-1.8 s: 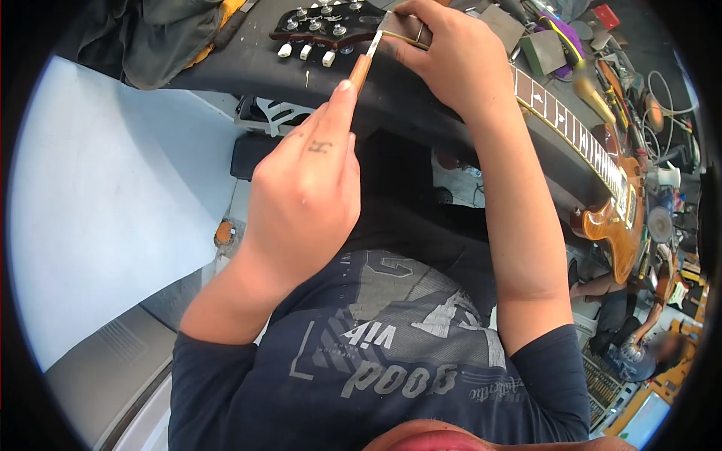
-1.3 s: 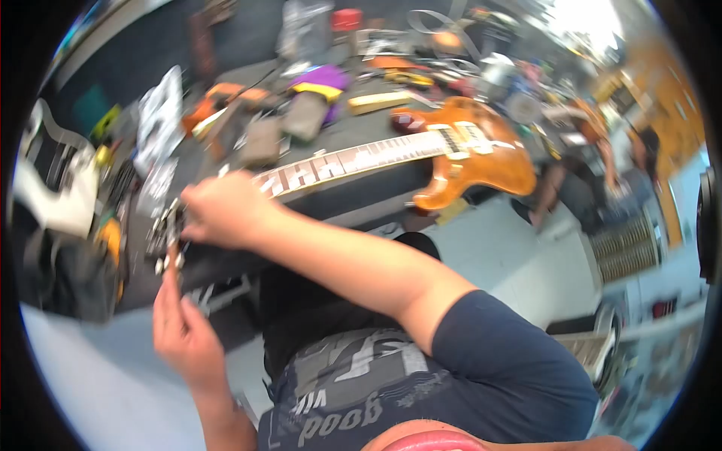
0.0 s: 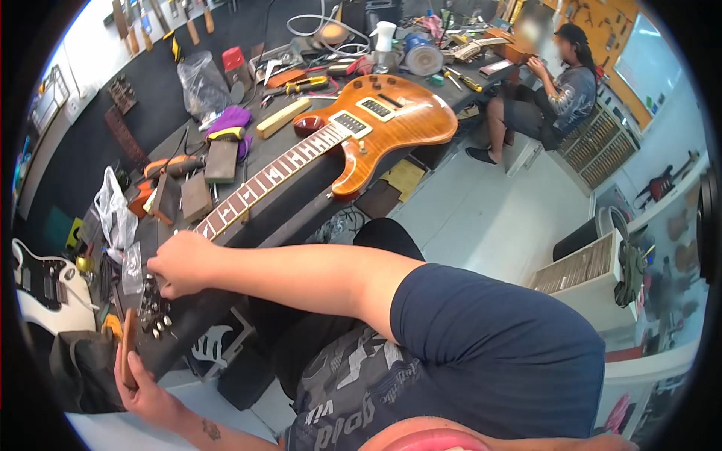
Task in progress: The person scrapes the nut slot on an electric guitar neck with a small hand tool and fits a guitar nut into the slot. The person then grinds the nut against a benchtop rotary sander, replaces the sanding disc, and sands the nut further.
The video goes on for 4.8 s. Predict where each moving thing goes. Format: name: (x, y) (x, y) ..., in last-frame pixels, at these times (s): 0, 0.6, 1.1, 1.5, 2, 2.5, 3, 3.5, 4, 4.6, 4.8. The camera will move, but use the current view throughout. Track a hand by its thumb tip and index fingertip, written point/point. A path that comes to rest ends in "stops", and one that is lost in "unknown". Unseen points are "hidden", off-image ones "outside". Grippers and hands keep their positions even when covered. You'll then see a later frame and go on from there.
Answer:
wooden-handled scraper tool: (129, 344) (153, 326) (157, 315) (158, 318) (162, 329) (156, 328) (168, 324) (163, 319) stops
amber electric guitar: (307, 152) (232, 203) (217, 211) (212, 217) (196, 231) (188, 239) (187, 239) (189, 236) (193, 232) stops
left hand: (124, 356)/(115, 341) (160, 328)/(145, 322) (168, 317)/(149, 312) (170, 323)/(151, 317) (168, 338)/(156, 334) (157, 336)/(154, 329) (176, 332)/(169, 333) (174, 333)/(166, 331) (172, 332)/(163, 327) (174, 334)/(164, 329) (172, 328)/(162, 323)
right hand: (170, 293)/(170, 272) (170, 290)/(162, 265) (171, 288)/(160, 264) (170, 290)/(160, 268) (169, 289)/(157, 269) (170, 291)/(158, 270) (169, 290)/(157, 270) stops

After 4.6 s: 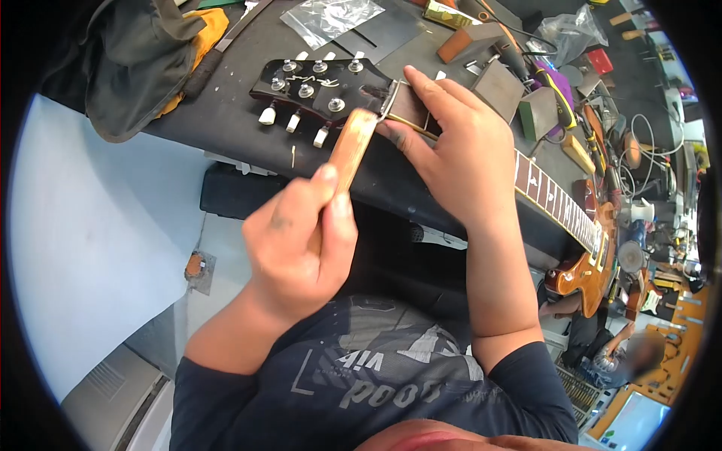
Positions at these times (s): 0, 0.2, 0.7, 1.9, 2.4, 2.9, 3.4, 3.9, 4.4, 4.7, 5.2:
wooden-handled scraper tool: (347, 160) (351, 149) (352, 161) (384, 189) (390, 180) (375, 195) (373, 193) (372, 204) (372, 203) (377, 199) (377, 190)
left hand: (338, 196)/(338, 176) (342, 182)/(345, 163) (344, 199)/(344, 187) (388, 220)/(400, 192) (405, 210)/(411, 178) (385, 212)/(394, 185) (383, 200)/(392, 175) (388, 208)/(396, 182) (390, 201)/(396, 177) (394, 199)/(396, 174) (394, 192)/(400, 167)
right hand: (388, 127)/(415, 77) (388, 127)/(414, 77) (394, 128)/(412, 72) (391, 128)/(414, 76) (405, 135)/(412, 74) (402, 134)/(410, 77) (387, 130)/(408, 74) (395, 124)/(400, 72) (390, 128)/(405, 72) (408, 130)/(404, 73) (408, 128)/(404, 73)

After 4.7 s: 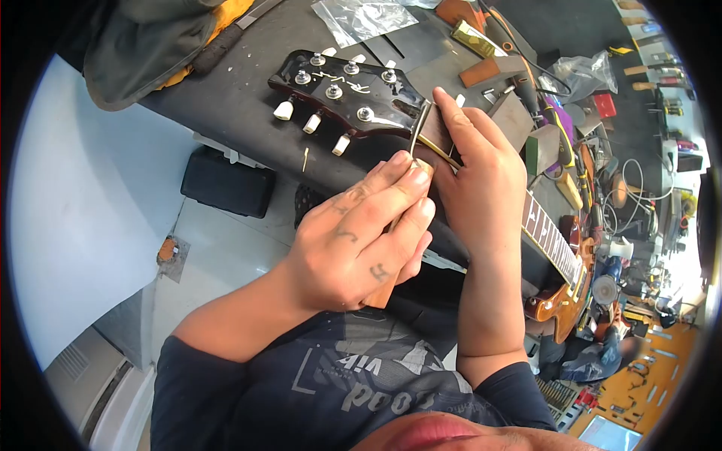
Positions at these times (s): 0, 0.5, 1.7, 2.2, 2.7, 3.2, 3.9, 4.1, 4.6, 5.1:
wooden-handled scraper tool: (399, 223) (400, 214) (409, 197) (405, 195) (394, 217) (392, 209) (301, 41) (310, 46) (306, 45) (314, 32)
amber electric guitar: (556, 244) (555, 242) (555, 241) (554, 239) (554, 241) (555, 240) (547, 232) stops
left hand: (415, 225)/(424, 201) (415, 217)/(428, 195) (423, 203)/(440, 180) (418, 205)/(437, 182) (414, 222)/(428, 198) (433, 250)/(424, 183) (345, 29)/outside (332, 29)/outside (311, 24)/(340, 5) (461, 86)/(472, 84)
right hand: (430, 153)/(440, 95) (430, 151)/(440, 95) (431, 153)/(436, 95) (431, 151)/(440, 94) (429, 153)/(439, 96) (431, 157)/(441, 95) (422, 150)/(440, 95) (421, 150)/(438, 93) (426, 152)/(438, 95) (404, 246)/(412, 243)

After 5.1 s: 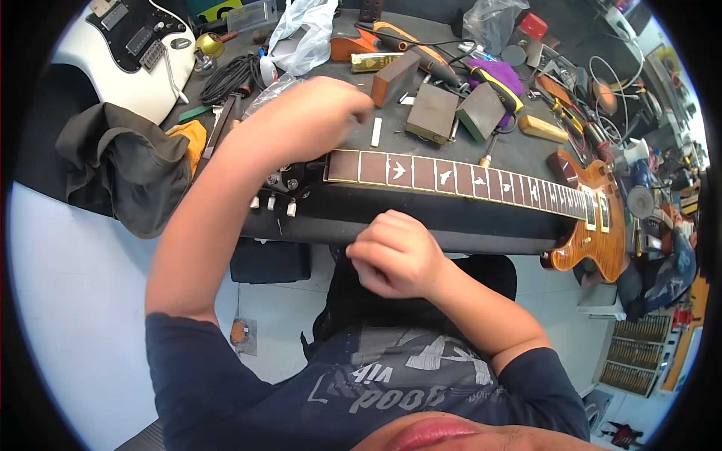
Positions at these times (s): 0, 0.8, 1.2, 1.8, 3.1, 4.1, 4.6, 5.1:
amber electric guitar: (513, 188) (513, 188) (513, 188) (513, 188) (513, 188) (606, 192) (624, 203) (548, 187)
small white guitar nut: (376, 132) (317, 153) (327, 163) (327, 163) (325, 167) (457, 124) hidden (326, 154)
left hand: (345, 125)/(355, 116) (311, 183)/(321, 152) (324, 187)/(322, 158) (320, 189)/(326, 161) (322, 188)/(329, 158) (386, 283)/(340, 236) outside (329, 200)/(320, 156)
right hand: (359, 257)/(354, 253) (348, 253)/(355, 248) (349, 253)/(357, 246) (348, 254)/(357, 246) (350, 237)/(361, 231) (506, 221)/(560, 148) (592, 217)/(622, 129) (390, 201)/(414, 161)

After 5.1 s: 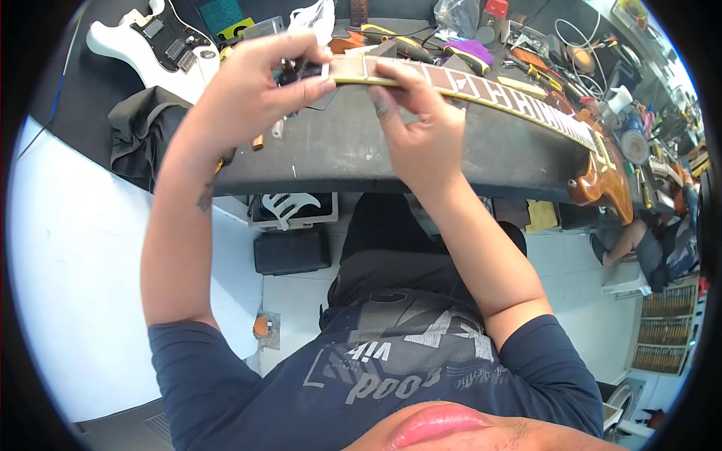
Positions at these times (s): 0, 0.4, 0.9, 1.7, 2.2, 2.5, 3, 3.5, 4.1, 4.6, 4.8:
amber electric guitar: (513, 101) (507, 126) (494, 123) (490, 124) (522, 126) stops
small white guitar nut: (325, 71) (330, 111) (308, 88) hidden hidden hidden hidden (401, 156) (422, 153) (427, 160) (453, 176)
left hand: (327, 88)/(321, 68) (329, 129)/(326, 108) (309, 99)/(307, 84) (253, 106)/(250, 107) (272, 115)/(278, 100) (362, 155)/(375, 137) (377, 153)/(380, 138) (402, 166)/(407, 139) (421, 171)/(427, 151) (423, 180)/(432, 160) (442, 195)/(461, 180)
right hand: (370, 95)/(381, 66) (365, 142)/(378, 101) (365, 140)/(379, 101) (363, 143)/(375, 108) (397, 149)/(404, 123) unknown

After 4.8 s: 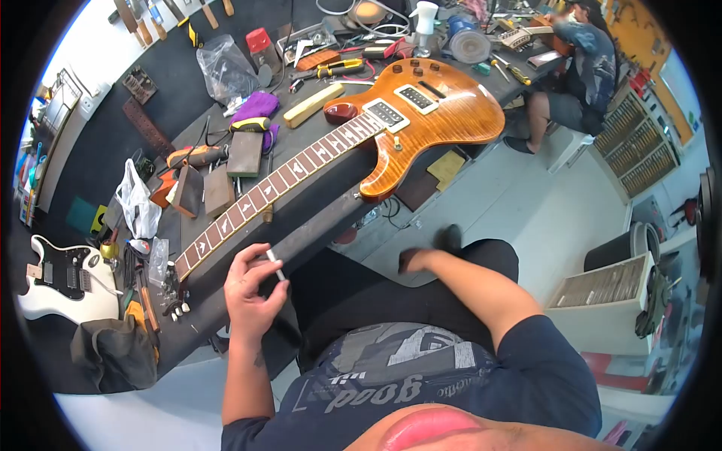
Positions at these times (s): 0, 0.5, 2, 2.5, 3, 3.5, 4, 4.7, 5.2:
wooden-handled scraper tool: (148, 307) (148, 307) (148, 307) (148, 307) (148, 307) (148, 307) (148, 307) (148, 307) (132, 267)
amber electric guitar: (319, 153) (319, 153) (319, 153) (319, 153) (319, 153) (308, 164) (302, 165) (319, 168) (314, 166)
small white guitar nut: (275, 265) (338, 215) (318, 195) (321, 193) (310, 199) hidden hidden hidden hidden
small teal object: (482, 69) (482, 69) (483, 66) (363, 61) (306, 84) stops
left hand: (281, 284)/(280, 265) (343, 233)/(338, 202) (327, 203)/(309, 196) (330, 201)/(314, 194) (321, 201)/(303, 191) (218, 273)/(218, 269) (154, 316)/(159, 325) (144, 297)/(137, 309) (136, 271)/(129, 280)
right hand: (398, 274)/(402, 268) (390, 277)/(395, 277) (483, 71)/(488, 66) (376, 65)/(369, 53) (351, 68)/(354, 63) (499, 89)/(495, 92) (481, 84)/(474, 90) stops

